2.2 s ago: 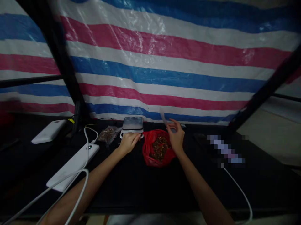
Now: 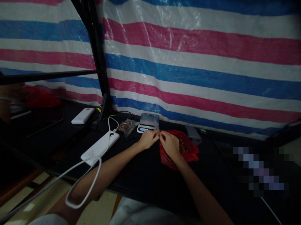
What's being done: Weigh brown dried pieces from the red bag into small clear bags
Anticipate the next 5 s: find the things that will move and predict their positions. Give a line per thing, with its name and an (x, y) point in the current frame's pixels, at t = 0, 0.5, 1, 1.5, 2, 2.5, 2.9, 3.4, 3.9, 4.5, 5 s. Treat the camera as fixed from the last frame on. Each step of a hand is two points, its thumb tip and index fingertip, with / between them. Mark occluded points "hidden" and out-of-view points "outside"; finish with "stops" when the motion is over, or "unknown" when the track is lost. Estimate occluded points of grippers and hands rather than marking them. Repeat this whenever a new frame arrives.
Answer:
small clear zip bag: (157, 126) (158, 128) (157, 129) (161, 134) (160, 135) (157, 134) (156, 136) (159, 133) (159, 136) (153, 128) (153, 129)
left hand: (159, 135)/(158, 137) (158, 136)/(158, 139) (159, 136)/(157, 139) (165, 144)/(165, 129) (163, 142)/(163, 126) (161, 140)/(160, 129) (160, 139)/(160, 131) (162, 139)/(162, 127) (162, 144)/(164, 128) (157, 132)/(156, 121) (158, 133)/(157, 123)
right hand: (161, 135)/(160, 136) (167, 132)/(167, 134) (163, 135)/(161, 135) (164, 132)/(163, 133) (163, 134)/(161, 132) (160, 133)/(160, 132) (159, 135)/(158, 135) (163, 132)/(161, 132) (161, 133)/(160, 132) (165, 131)/(166, 134) (167, 132)/(169, 129)

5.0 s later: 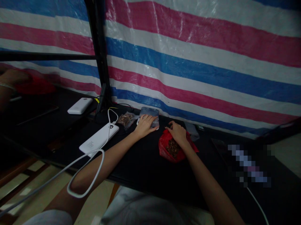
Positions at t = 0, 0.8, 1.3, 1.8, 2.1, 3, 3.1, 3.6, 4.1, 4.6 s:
small clear zip bag: (154, 123) (156, 124) (158, 126) (155, 115) (157, 115) (152, 113) stops
small clear plastic scoop cup: hidden hidden hidden (203, 135) (193, 136) (191, 133) (190, 133) (184, 139) (172, 141) (172, 139)
left hand: (158, 127)/(158, 117) (160, 129)/(159, 119) (162, 132)/(161, 121) (156, 116)/(158, 107) (161, 119)/(159, 112) (167, 146)/(159, 150) (169, 151)/(159, 154) (168, 148)/(167, 152) (163, 135)/(163, 137) (162, 133)/(162, 137)
right hand: (167, 127)/(169, 125) (163, 122)/(162, 121) (161, 121)/(159, 119) (202, 140)/(204, 130) (195, 137)/(196, 133) (188, 136)/(187, 130) (188, 135)/(187, 130) (187, 141)/(183, 136) (176, 146)/(167, 141) (168, 146)/(165, 139)

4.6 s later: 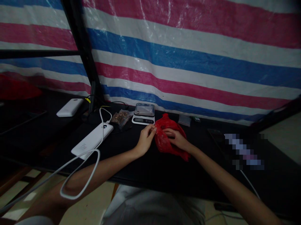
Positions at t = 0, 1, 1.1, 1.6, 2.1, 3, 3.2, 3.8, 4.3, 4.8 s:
small clear zip bag: (145, 109) (145, 109) (145, 109) (147, 109) (153, 105) (153, 108) (153, 107) (149, 109) (146, 109) (146, 109)
red plastic bag of dried pieces: (170, 137) (177, 140) (177, 140) (177, 140) (177, 140) (177, 140) (177, 140) (177, 140) (180, 140) (176, 137)
small clear plastic scoop cup: (167, 133) (173, 105) (171, 101) (167, 102) (166, 102) (163, 101) (163, 100) (186, 133) (184, 134) (178, 134)
left hand: (156, 128)/(157, 132) (157, 115)/(157, 118) (153, 109)/(154, 106) (151, 114)/(151, 106) (158, 107)/(160, 103) (159, 107)/(160, 105) (159, 105)/(160, 102) (154, 114)/(155, 102) (171, 141)/(158, 139) (164, 134)/(163, 142)
right hand: (164, 140)/(161, 134) (172, 109)/(172, 102) (169, 105)/(169, 98) (165, 106)/(165, 100) (165, 106)/(164, 98) (165, 103)/(158, 99) (166, 102)/(161, 97) (190, 134)/(185, 130) (188, 135)/(184, 133) (180, 136)/(176, 133)

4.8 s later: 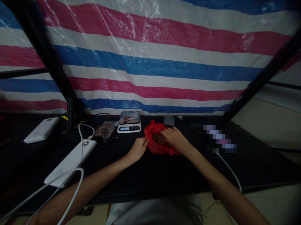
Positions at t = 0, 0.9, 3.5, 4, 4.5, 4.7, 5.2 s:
small clear zip bag: (130, 117) (130, 117) (133, 116) (134, 115) (138, 112) (139, 113) (140, 114)
red plastic bag of dried pieces: (160, 139) (159, 139) (168, 143) stops
small clear plastic scoop cup: (163, 135) (159, 137) (149, 105) stops
left hand: (149, 139)/(150, 146) (150, 133)/(153, 134) (137, 119)/(136, 113) (139, 115)/(139, 111) (143, 112)/(145, 107) (144, 112)/(145, 108) (145, 114)/(147, 110)
right hand: (165, 137)/(162, 134) (160, 142)/(154, 136) (150, 109)/(147, 102) (150, 111)/(147, 104) (150, 109)/(148, 103) (150, 109)/(148, 104) (151, 108)/(146, 105)

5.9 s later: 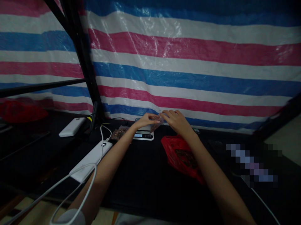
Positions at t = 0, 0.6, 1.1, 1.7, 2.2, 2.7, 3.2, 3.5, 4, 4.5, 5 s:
small clear zip bag: (155, 123) (147, 124) (144, 124) (144, 124) (144, 124) (144, 124) (144, 124) (144, 124) (144, 124) (144, 124) (147, 122)
red plastic bag of dried pieces: (182, 158) (182, 158) (182, 158) (181, 154) (176, 152) (177, 152) (177, 153) (176, 154) (180, 157) stops
small clear plastic scoop cup: (162, 117) (168, 114) (186, 145) (183, 155) (180, 152) (180, 151) (178, 147) (180, 144) (176, 117) (166, 107) (161, 114)
left hand: (160, 122)/(161, 119) (151, 123)/(150, 115) (169, 149)/(159, 159) (170, 153)/(169, 161) (168, 150)/(170, 151) (169, 151)/(171, 150) (160, 151)/(158, 144) (158, 149)/(157, 142) (162, 153)/(166, 151) (157, 143)/(159, 141) (150, 125)/(151, 118)
right hand: (167, 118)/(160, 115) (170, 117)/(165, 111) (189, 149)/(183, 142) (187, 160)/(181, 155) (182, 157)/(175, 149) (178, 157)/(174, 148) (179, 152)/(177, 144) (181, 148)/(179, 141) (176, 121)/(174, 113) (167, 110)/(163, 103) (162, 117)/(159, 111)

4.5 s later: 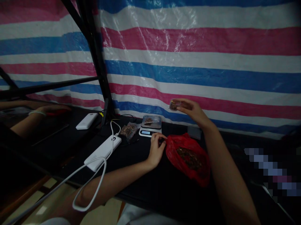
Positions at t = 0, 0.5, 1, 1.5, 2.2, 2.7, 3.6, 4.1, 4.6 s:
small clear zip bag: (151, 121) (155, 120) (157, 120) (161, 118) (160, 118) (154, 120) stops
red plastic bag of dried pieces: (188, 158) (187, 158) (187, 158) (187, 158) (187, 158) (187, 158) (187, 140) (184, 138) (181, 138)
small clear plastic scoop cup: (175, 105) (170, 112) (171, 112) (173, 111) (171, 112) (194, 136) (185, 133) (183, 136) (181, 135)
left hand: (165, 142)/(167, 139) (158, 122)/(159, 115) (163, 119)/(163, 117) (168, 118)/(169, 115) (166, 118)/(167, 114) (157, 117)/(156, 111) (175, 130)/(174, 132) (172, 128)/(174, 130) (172, 127)/(173, 126)
right hand: (177, 108)/(173, 100) (171, 115)/(168, 108) (172, 115)/(170, 109) (174, 114)/(171, 109) (174, 113)/(170, 109) (194, 141)/(189, 132) (189, 133)/(184, 128) (188, 138)/(182, 135) (184, 138)/(180, 132)

